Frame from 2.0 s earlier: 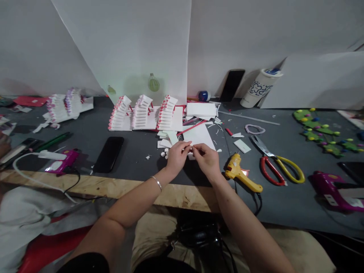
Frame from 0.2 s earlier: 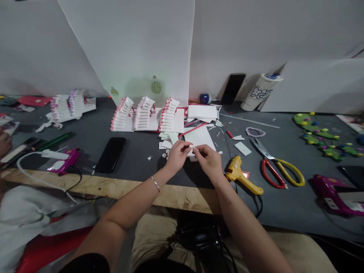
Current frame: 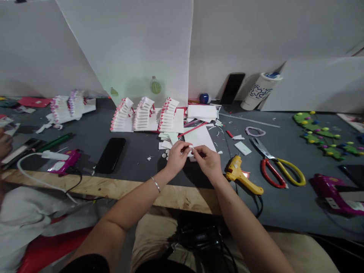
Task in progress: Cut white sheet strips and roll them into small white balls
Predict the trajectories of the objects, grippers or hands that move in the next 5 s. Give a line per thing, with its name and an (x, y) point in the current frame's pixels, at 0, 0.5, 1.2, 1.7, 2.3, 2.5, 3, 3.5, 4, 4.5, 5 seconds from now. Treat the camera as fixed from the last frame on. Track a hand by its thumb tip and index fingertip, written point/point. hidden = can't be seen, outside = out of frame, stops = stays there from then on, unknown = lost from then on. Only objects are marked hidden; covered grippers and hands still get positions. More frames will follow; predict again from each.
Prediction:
yellow hot glue gun: (239, 174) (239, 174) (239, 174) (239, 174) (239, 174) (239, 174) (239, 174) (239, 174) (239, 174) (236, 171) (251, 162)
right hand: (192, 150)/(192, 152) (194, 150)/(192, 151) (194, 151)/(193, 145) (195, 151)/(193, 149) (195, 151)/(194, 150) (193, 152)/(193, 151) (195, 151)/(196, 150) (194, 151)/(194, 150) (195, 148)/(194, 149) (230, 177)/(235, 164) (243, 170)/(238, 164)

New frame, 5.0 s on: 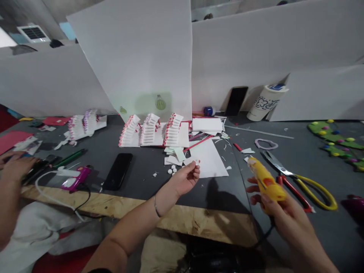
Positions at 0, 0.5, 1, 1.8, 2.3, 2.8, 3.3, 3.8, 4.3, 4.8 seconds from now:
yellow hot glue gun: (266, 183) (217, 187) (217, 190) (216, 189) (215, 190) (215, 190) (215, 190) (216, 189) (216, 191) (238, 175)
right hand: (258, 192)/(251, 183) (206, 191)/(208, 190) (205, 192)/(211, 196) (204, 189)/(213, 197) (203, 190)/(211, 196) (202, 189)/(213, 197) (203, 190)/(211, 196) (204, 189)/(213, 197) (203, 190)/(213, 197) (227, 182)/(241, 184)

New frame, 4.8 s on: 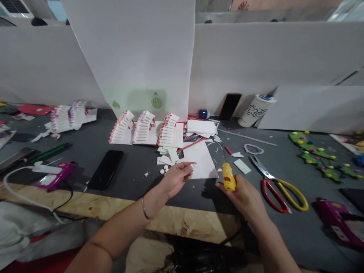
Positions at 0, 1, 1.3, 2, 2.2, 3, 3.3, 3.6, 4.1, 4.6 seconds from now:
small rolled white strip ball: (192, 166) (198, 173) stops
yellow hot glue gun: (229, 178) (234, 185) stops
left hand: (195, 168)/(195, 166) (199, 173)/(201, 171) (200, 172)/(200, 172) (200, 173)/(199, 175) (201, 174)/(201, 175) (200, 172)/(201, 169) (198, 174)/(203, 169) stops
right hand: (218, 184)/(230, 186) (202, 172)/(201, 173) (202, 174)/(199, 176) (199, 175)/(198, 176) (200, 175)/(200, 176) (198, 174)/(197, 175) (199, 174)/(197, 174) (199, 174)/(197, 170) (200, 173)/(199, 173) (200, 175)/(197, 175)

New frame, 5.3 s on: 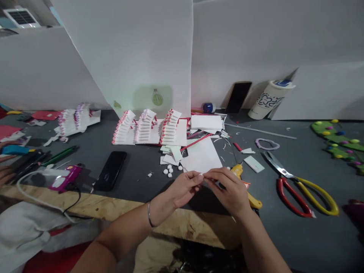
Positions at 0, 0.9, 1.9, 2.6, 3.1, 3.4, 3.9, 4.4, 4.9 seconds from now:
left hand: (206, 178)/(201, 182) (205, 175)/(204, 175) (205, 174)/(205, 169) (206, 175)/(206, 170) (204, 174)/(205, 170) (205, 174)/(204, 173) (203, 176)/(204, 171) (203, 176)/(204, 172) (199, 175)/(203, 175)
right hand: (207, 178)/(202, 177) (204, 176)/(202, 175) (204, 173)/(205, 174) (205, 173)/(205, 175) (205, 174)/(204, 174) (204, 174)/(204, 175) (204, 173)/(202, 169) (204, 174)/(206, 167) (201, 177)/(210, 171)

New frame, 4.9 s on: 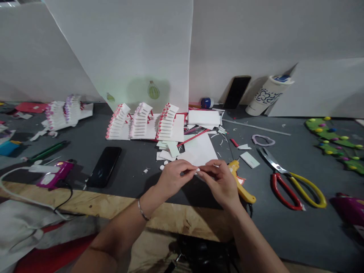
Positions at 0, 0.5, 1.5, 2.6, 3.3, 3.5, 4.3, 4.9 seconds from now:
left hand: (195, 171)/(200, 171) (201, 174)/(204, 168) (202, 171)/(201, 172) (204, 178)/(202, 169) (201, 175)/(202, 171) stops

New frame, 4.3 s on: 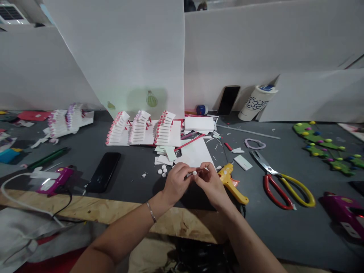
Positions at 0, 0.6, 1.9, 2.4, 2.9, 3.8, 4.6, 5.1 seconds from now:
small rolled white strip ball: (195, 173) (193, 173) (194, 172) (193, 171) (161, 181) hidden (158, 177) (158, 177)
left hand: (195, 174)/(198, 171) (197, 175)/(196, 172) (197, 174)/(196, 172) (193, 173)/(194, 169) (158, 185)/(162, 176) (169, 183)/(169, 188) (217, 213)/(203, 211) (217, 208)/(203, 209)
right hand: (192, 176)/(200, 170) (196, 174)/(202, 169) (194, 176)/(201, 170) (195, 173)/(199, 166) (199, 169)/(201, 167) unknown

